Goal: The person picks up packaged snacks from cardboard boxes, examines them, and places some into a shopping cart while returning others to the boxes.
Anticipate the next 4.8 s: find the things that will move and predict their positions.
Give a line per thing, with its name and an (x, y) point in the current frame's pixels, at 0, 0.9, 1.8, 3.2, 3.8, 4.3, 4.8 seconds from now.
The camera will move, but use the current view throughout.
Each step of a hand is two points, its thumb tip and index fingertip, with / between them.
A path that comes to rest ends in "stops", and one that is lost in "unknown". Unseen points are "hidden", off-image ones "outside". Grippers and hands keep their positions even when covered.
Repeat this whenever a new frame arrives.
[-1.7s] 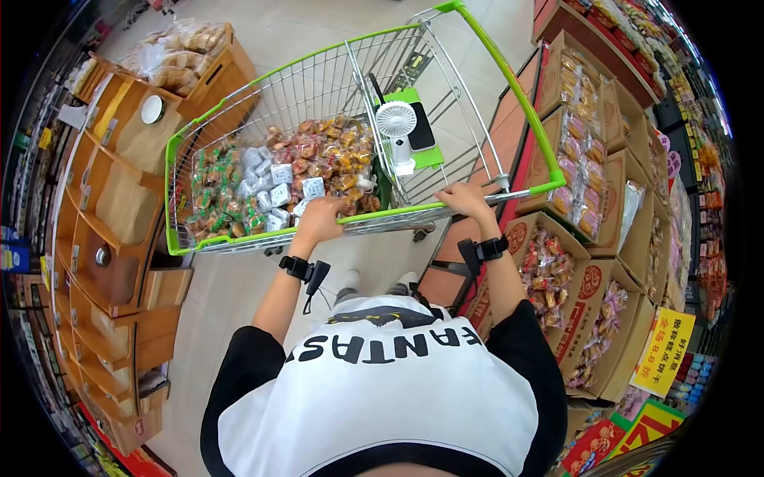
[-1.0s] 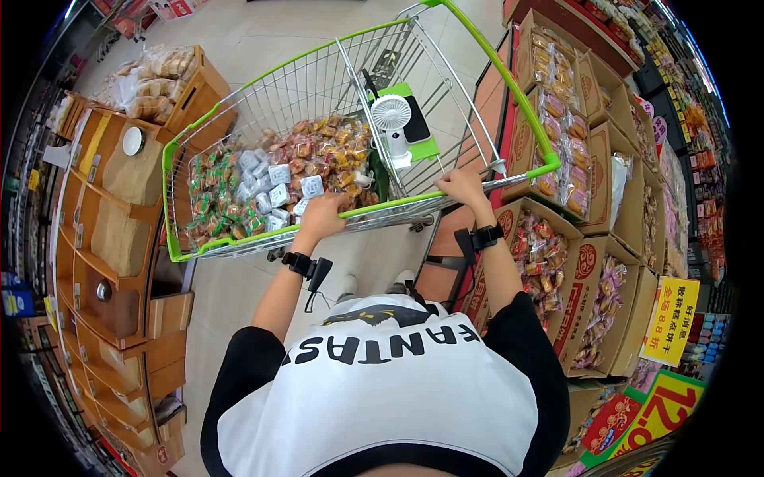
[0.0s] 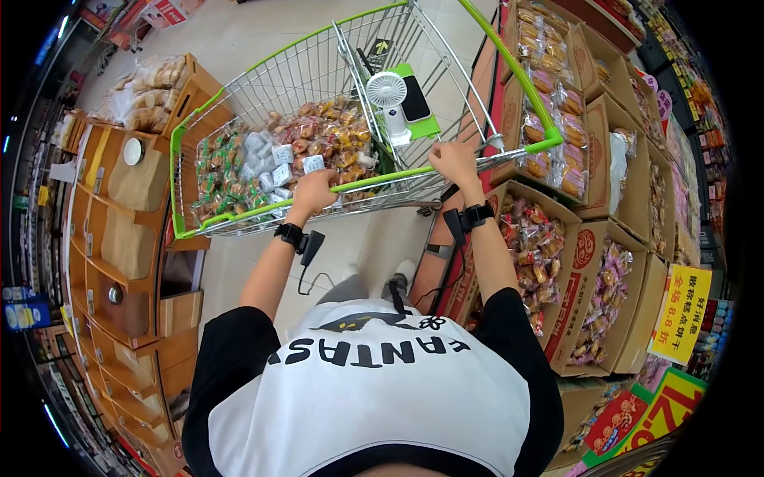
green-trimmed shopping cart: (346, 131) (347, 136) (358, 137) (355, 142) stops
pastry in pink and clear wrapper: hidden hidden hidden (500, 316) (501, 312) (530, 290) (447, 267)
left hand: (333, 189)/(335, 180) (332, 188)/(337, 176) (410, 187)/(411, 173) (399, 188)/(390, 188) (388, 203)/(391, 192) (397, 226)/(404, 223) (437, 290)/(456, 251)
right hand: (433, 152)/(437, 153) (428, 161)/(432, 164) (544, 273)/(544, 266) (494, 316)/(497, 315) (489, 311)/(509, 309) (532, 287)/(542, 288) (438, 285)/(465, 262)

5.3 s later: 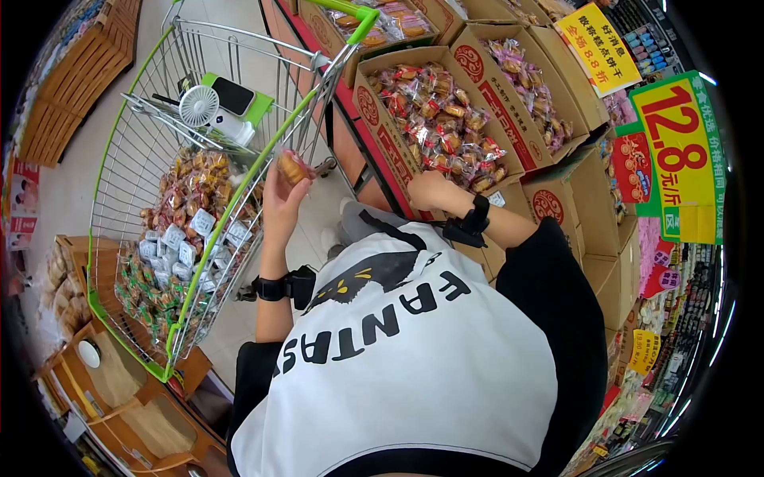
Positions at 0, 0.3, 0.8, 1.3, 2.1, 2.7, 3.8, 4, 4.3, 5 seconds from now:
pastry in pink and clear wrapper: (294, 168) (289, 174) (273, 185) (271, 192) (283, 197) (292, 202) (309, 172) (308, 165) (321, 161) (309, 160)
pastry in red and clear wrapper: hidden hidden hidden hidden hidden hidden hidden (444, 150) (434, 155) (455, 127)
left hand: (309, 176)/(297, 152) (305, 184)/(295, 161) (287, 195)/(278, 174) (284, 201)/(275, 178) unknown
right hand: (417, 200)/(420, 192) (427, 222)/(427, 218) (429, 226)/(426, 220) (411, 202)/(419, 194) (442, 156)/(447, 150) (447, 153)/(446, 149) (454, 134)/(458, 131) (443, 157)/(444, 147) (434, 164)/(436, 147) (441, 140)/(450, 123)

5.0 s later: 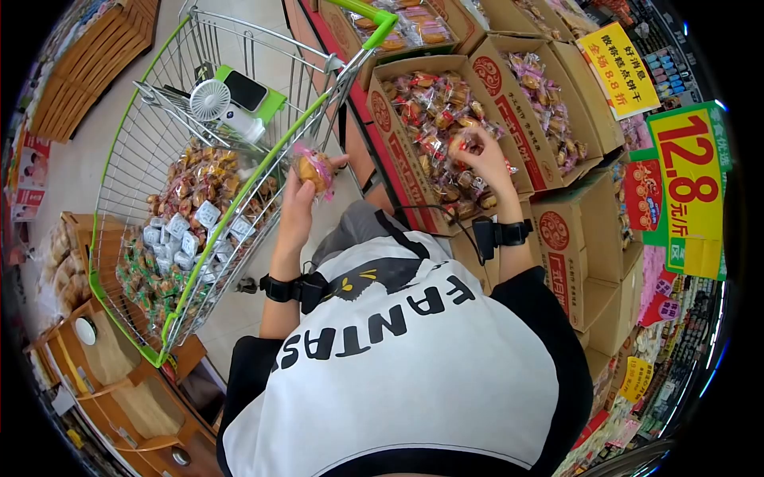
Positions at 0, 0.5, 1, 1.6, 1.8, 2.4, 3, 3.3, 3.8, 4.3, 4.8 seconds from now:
pastry in pink and clear wrapper: (314, 169) (310, 184) (299, 200) (315, 192) (310, 191) (296, 208) (306, 214) (308, 204) (309, 199) stops
pastry in red and clear wrapper: (467, 143) (403, 156) (367, 170) (356, 184) (353, 186) (349, 201) (352, 210) (355, 202) (356, 195) stops
left hand: (316, 176)/(325, 151) (321, 213)/(306, 152) (311, 231)/(295, 169) (336, 221)/(316, 168) (332, 218)/(312, 166) (313, 225)/(297, 182) (316, 233)/(308, 189) (316, 222)/(304, 177) (320, 214)/(311, 176) (322, 210)/(313, 172) (324, 210)/(316, 173)
right hand: (452, 155)/(462, 138) (427, 177)/(400, 94) (365, 201)/(352, 127) (371, 207)/(359, 141) (369, 208)/(357, 140) (357, 224)/(344, 175) (362, 230)/(347, 188) (366, 222)/(349, 175) (365, 215)/(351, 171) stops

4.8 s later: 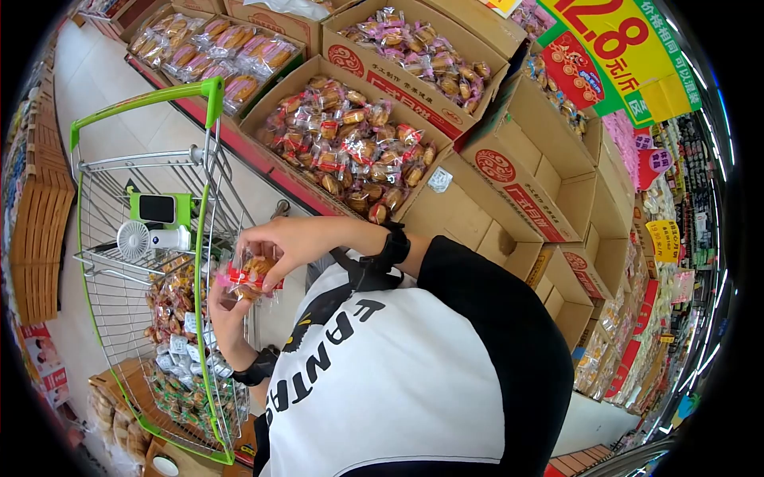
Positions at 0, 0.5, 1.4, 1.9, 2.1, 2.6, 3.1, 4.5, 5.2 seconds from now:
pastry in pink and clear wrapper: (234, 286) (230, 282) (229, 278) (233, 279) (247, 280) (260, 282) (256, 282) (258, 273) (239, 257)
pastry in red and clear wrapper: (254, 274) (248, 269) (248, 267) (255, 270) (277, 225) (327, 165) (328, 157) (330, 176) (335, 180)
left hand: (246, 297)/(230, 263) (242, 294)/(224, 261) (239, 288)/(226, 265) (242, 293)/(228, 260) (247, 295)/(236, 258) (258, 298)/(247, 264) (257, 297)/(244, 263) (257, 289)/(244, 254) (232, 280)/(229, 236)
right hand: (271, 288)/(243, 254) (264, 279)/(251, 248) (265, 276)/(255, 247) (269, 279)/(256, 246) (294, 232)/(281, 206) (324, 171)/(336, 161) (322, 156)/(337, 152) (333, 186)/(326, 176) (331, 184)/(327, 179)

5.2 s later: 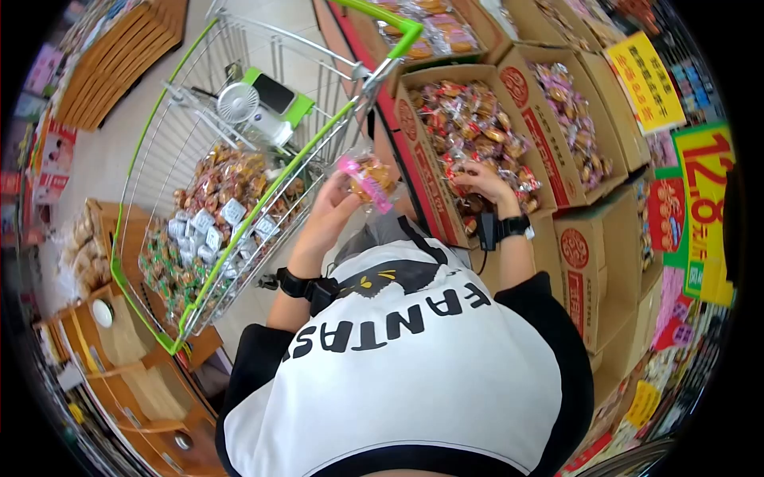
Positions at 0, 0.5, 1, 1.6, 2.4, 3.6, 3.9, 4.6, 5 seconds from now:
pastry in pink and clear wrapper: (369, 180) (354, 178) (350, 188) (346, 188) (343, 197) (341, 208) (343, 214) (340, 223) (345, 220)
pastry in red and clear wrapper: (458, 175) (475, 173) (458, 172) (467, 174) (463, 165) (480, 159) (474, 167) (466, 170) (468, 172)
left hand: (357, 194)/(363, 156) (345, 193)/(346, 161) (346, 198)/(344, 167) (342, 198)/(343, 168) (337, 205)/(335, 173) (325, 211)/(338, 193) (325, 216)/(340, 201) (323, 222)/(341, 205) (329, 223)/(348, 205)
right hand: (455, 176)/(452, 170) (473, 167)/(470, 159) (458, 171)/(451, 163) (467, 166)/(462, 164) (455, 170)/(455, 156) (472, 168)/(477, 154) (465, 177)/(474, 168) (458, 180)/(459, 169) (463, 183)/(467, 174)

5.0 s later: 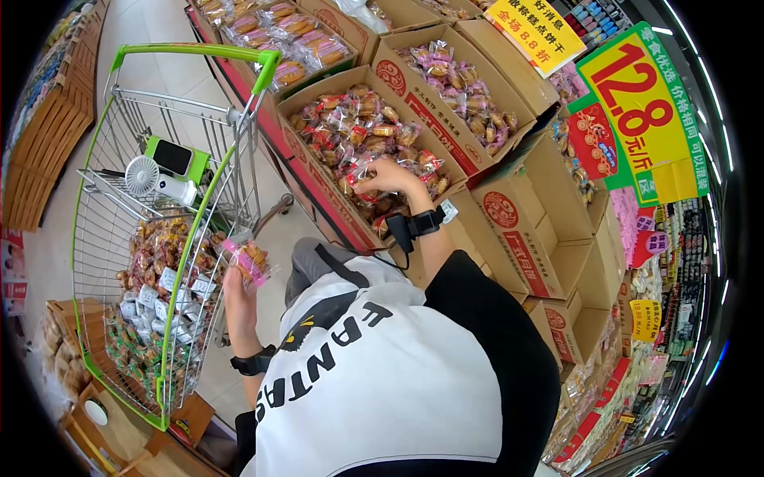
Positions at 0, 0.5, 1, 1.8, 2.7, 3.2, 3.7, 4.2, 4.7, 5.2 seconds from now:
pastry in pink and clear wrapper: (248, 259) (249, 257) (252, 256) (254, 253) (258, 250) (258, 248) (255, 253) (260, 250) (262, 247) (265, 245)
pastry in red and clear wrapper: (361, 175) (362, 171) (366, 172) (367, 176) (348, 173) (350, 167) (348, 165) (367, 158) (380, 154) (371, 161)
left hand: (233, 266)/(249, 244) (235, 261)/(251, 241) (238, 258)/(253, 241) (243, 255)/(257, 239) (243, 251)/(257, 237) (246, 255)/(251, 236) (243, 261)/(248, 239) (246, 254)/(256, 236) (245, 249)/(260, 233) (247, 248)/(263, 234)
right hand: (358, 187)/(361, 177) (358, 176)/(364, 167) (357, 175)/(369, 170) (358, 178)/(373, 173) (343, 185)/(353, 162) (339, 179)/(354, 159) (344, 180)/(353, 156) (365, 160)/(374, 143) (375, 158)/(386, 143) (364, 175)/(378, 148)

